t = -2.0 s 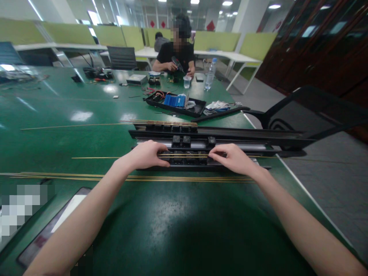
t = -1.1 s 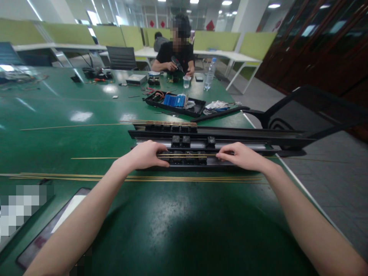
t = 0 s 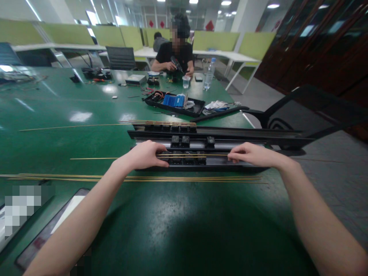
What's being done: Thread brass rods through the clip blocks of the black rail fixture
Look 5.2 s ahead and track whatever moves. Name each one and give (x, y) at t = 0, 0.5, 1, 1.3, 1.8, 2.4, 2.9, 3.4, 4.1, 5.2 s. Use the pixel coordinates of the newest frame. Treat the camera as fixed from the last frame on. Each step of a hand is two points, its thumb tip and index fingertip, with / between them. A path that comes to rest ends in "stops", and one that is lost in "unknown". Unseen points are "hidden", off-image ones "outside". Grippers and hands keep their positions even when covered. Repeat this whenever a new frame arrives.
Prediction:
right hand: (228, 156)/(232, 164) (228, 151)/(229, 157) (207, 154)/(206, 157) (207, 155)/(206, 158) (208, 154)/(207, 158) (209, 155)/(210, 159) (212, 155)/(214, 161) (216, 156)/(220, 163) (221, 156)/(225, 163) (216, 149)/(215, 153)

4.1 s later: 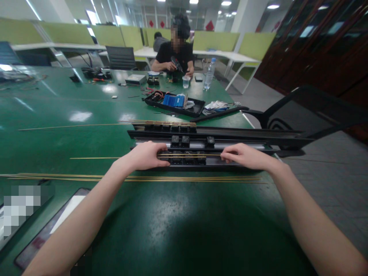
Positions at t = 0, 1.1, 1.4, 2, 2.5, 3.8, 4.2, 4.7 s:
right hand: (221, 156)/(225, 163) (216, 149)/(215, 153) (205, 153)/(207, 159) (206, 154)/(207, 160) (207, 154)/(209, 161) stops

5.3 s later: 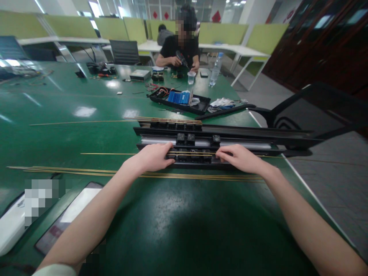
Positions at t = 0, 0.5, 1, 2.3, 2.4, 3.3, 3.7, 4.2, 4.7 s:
right hand: (217, 154)/(220, 161) (219, 155)/(223, 162) (221, 155)/(226, 162) (236, 149)/(233, 150) (230, 147)/(227, 149) (213, 153)/(213, 157) stops

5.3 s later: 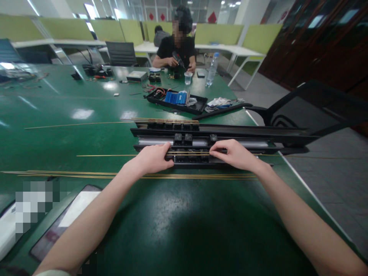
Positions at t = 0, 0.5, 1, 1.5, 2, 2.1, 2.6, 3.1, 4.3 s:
right hand: (212, 153)/(211, 155) (212, 152)/(211, 155) (213, 152)/(212, 155) (213, 152)/(213, 155) (217, 153)/(218, 156) (218, 153)/(218, 157) (223, 154)/(227, 161) (226, 153)/(231, 161) (235, 156)/(237, 160)

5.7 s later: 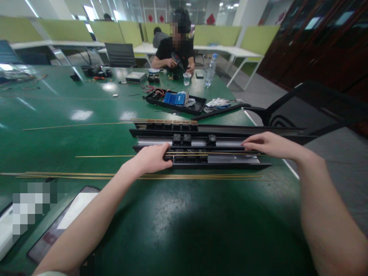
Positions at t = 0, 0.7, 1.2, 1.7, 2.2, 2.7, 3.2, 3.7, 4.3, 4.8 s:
right hand: (244, 146)/(241, 148) (212, 153)/(212, 157) (211, 154)/(211, 158) (211, 154)/(211, 158) (211, 154)/(211, 157) (212, 154)/(212, 157) (213, 154)/(213, 157) (214, 154)/(214, 156) (216, 154)/(217, 156) (220, 155)/(221, 157)

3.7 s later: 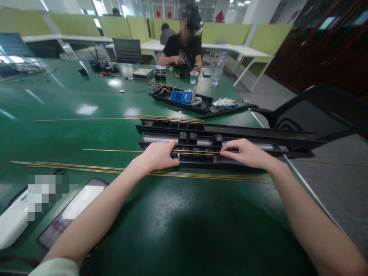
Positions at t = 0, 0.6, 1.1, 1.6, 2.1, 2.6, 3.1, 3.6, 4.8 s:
right hand: (222, 153)/(221, 156) (224, 154)/(224, 156) (227, 155)/(228, 157) (232, 155)/(231, 159) (240, 156)/(239, 159) (247, 156)/(247, 159) (244, 148)/(242, 149) (215, 149)/(212, 150) (217, 153)/(217, 158)

